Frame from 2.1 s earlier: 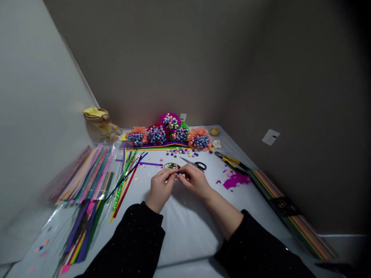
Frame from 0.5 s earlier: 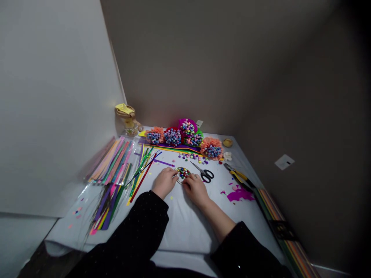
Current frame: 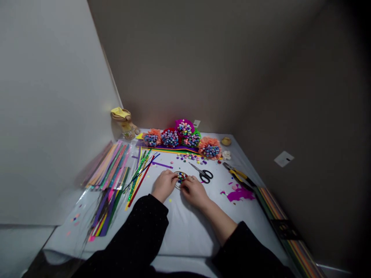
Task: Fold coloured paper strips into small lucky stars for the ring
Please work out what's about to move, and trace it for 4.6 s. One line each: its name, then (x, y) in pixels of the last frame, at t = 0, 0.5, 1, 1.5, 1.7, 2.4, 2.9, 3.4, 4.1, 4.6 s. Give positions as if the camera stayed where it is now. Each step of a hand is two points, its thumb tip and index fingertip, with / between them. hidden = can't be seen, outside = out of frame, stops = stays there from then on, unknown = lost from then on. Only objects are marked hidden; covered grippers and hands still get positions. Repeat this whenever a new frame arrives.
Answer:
red metallic paper strip: (141, 182) (141, 182) (141, 182) (141, 182) (141, 182) (148, 174) (148, 173) (165, 183) (182, 178) (185, 174)
left hand: (176, 178)/(178, 176) (175, 174)/(177, 174) (130, 183)/(131, 183) (142, 170)/(142, 172) (139, 169)/(138, 172) (145, 178)/(143, 180) (147, 176)/(150, 174) (157, 185)/(163, 182) (179, 178)/(181, 174) (180, 177)/(182, 172)
right hand: (184, 188)/(181, 188) (183, 183)/(183, 175) (180, 184)/(179, 172) (182, 184)/(181, 171) (182, 184)/(182, 172) (182, 184)/(182, 172) (185, 181)/(183, 170) (183, 186)/(178, 180) (190, 175)/(186, 175) (189, 173)/(190, 175)

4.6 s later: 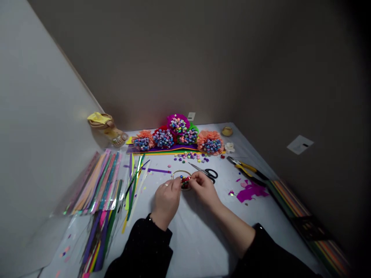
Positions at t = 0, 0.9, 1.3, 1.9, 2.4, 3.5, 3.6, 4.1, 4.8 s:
red metallic paper strip: (185, 180) (187, 212) (197, 225) (185, 238) (183, 208) (195, 212) (195, 212) (190, 211) (189, 210)
left hand: (179, 185)/(181, 179) (184, 187)/(185, 189) (180, 185)/(180, 187) (172, 183)/(167, 187) (177, 186)/(178, 190) (186, 191)/(187, 195) (186, 190)/(187, 195) (184, 189)/(185, 193) (182, 187)/(182, 188)
right hand: (189, 180)/(191, 182) (184, 189)/(187, 188) (184, 193)/(186, 194) (182, 208)/(177, 209) (183, 198)/(186, 204) (187, 186)/(192, 186) (188, 186)/(192, 185) (187, 187)/(190, 186) (184, 194)/(189, 198)

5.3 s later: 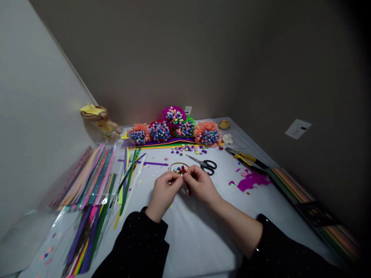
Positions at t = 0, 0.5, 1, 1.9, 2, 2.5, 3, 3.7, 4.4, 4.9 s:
red metallic paper strip: (185, 179) (193, 168) (177, 162) (193, 163) (191, 164) (191, 164) (192, 165) (187, 163) (194, 163) (192, 162)
right hand: (183, 174)/(188, 177) (208, 159)/(205, 151) (181, 179)/(183, 179) (188, 170)/(186, 171) (183, 176)/(181, 175) (183, 175)/(185, 178) (185, 172)/(187, 175) (183, 177)/(185, 179) stops

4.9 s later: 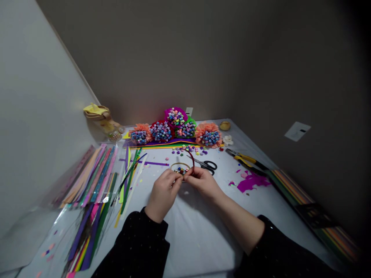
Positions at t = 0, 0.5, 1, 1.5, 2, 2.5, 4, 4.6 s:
red metallic paper strip: (193, 162) (189, 162) (185, 165) (186, 163) (184, 162) (185, 162) (188, 162) (184, 163)

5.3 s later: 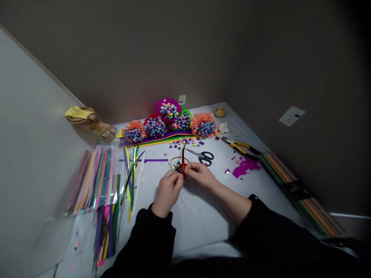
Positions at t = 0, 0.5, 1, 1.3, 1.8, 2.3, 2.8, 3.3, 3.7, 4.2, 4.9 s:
red metallic paper strip: (183, 160) (182, 161) (180, 162) (180, 162) (183, 156) (182, 158) (184, 158) (183, 158) (179, 159) (163, 164) (163, 170)
left hand: (181, 176)/(184, 181) (179, 176)/(182, 181) (178, 175)/(180, 180) (178, 174)/(180, 179) (176, 172)/(178, 175) (181, 174)/(181, 175) (182, 174)/(180, 176) (180, 174)/(180, 176) (179, 174)/(182, 177) stops
right hand: (184, 171)/(185, 175) (184, 171)/(185, 174) (183, 176)/(185, 178) (181, 178)/(186, 179) (183, 172)/(187, 175) (183, 174)/(187, 176) stops

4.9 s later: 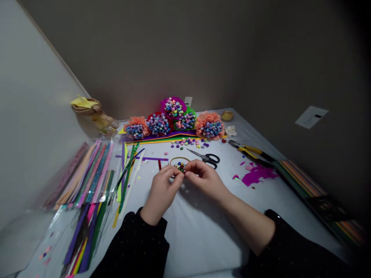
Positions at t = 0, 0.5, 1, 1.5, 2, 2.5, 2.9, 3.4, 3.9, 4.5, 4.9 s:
red metallic paper strip: (160, 165) (168, 166) (183, 174) (167, 166) (155, 172) (173, 170) (151, 183) (161, 194) (189, 182) (219, 210) (185, 175)
left hand: (181, 175)/(183, 178) (183, 176)/(185, 183) (181, 176)/(183, 180) (183, 177)/(186, 181) (180, 175)/(182, 175) (186, 173)/(187, 172) (181, 173)/(183, 177) (183, 175)/(184, 179) (184, 174)/(184, 181) (182, 175)/(183, 178) (181, 174)/(183, 177)
right hand: (186, 174)/(185, 171) (187, 179)/(182, 176) (189, 177)/(183, 174) (188, 173)/(188, 178) (187, 174)/(188, 177) (188, 170)/(189, 173) (185, 172)/(187, 175) (188, 174)/(189, 176) (187, 175)/(189, 179) (187, 176)/(189, 180) (189, 172)/(190, 172)

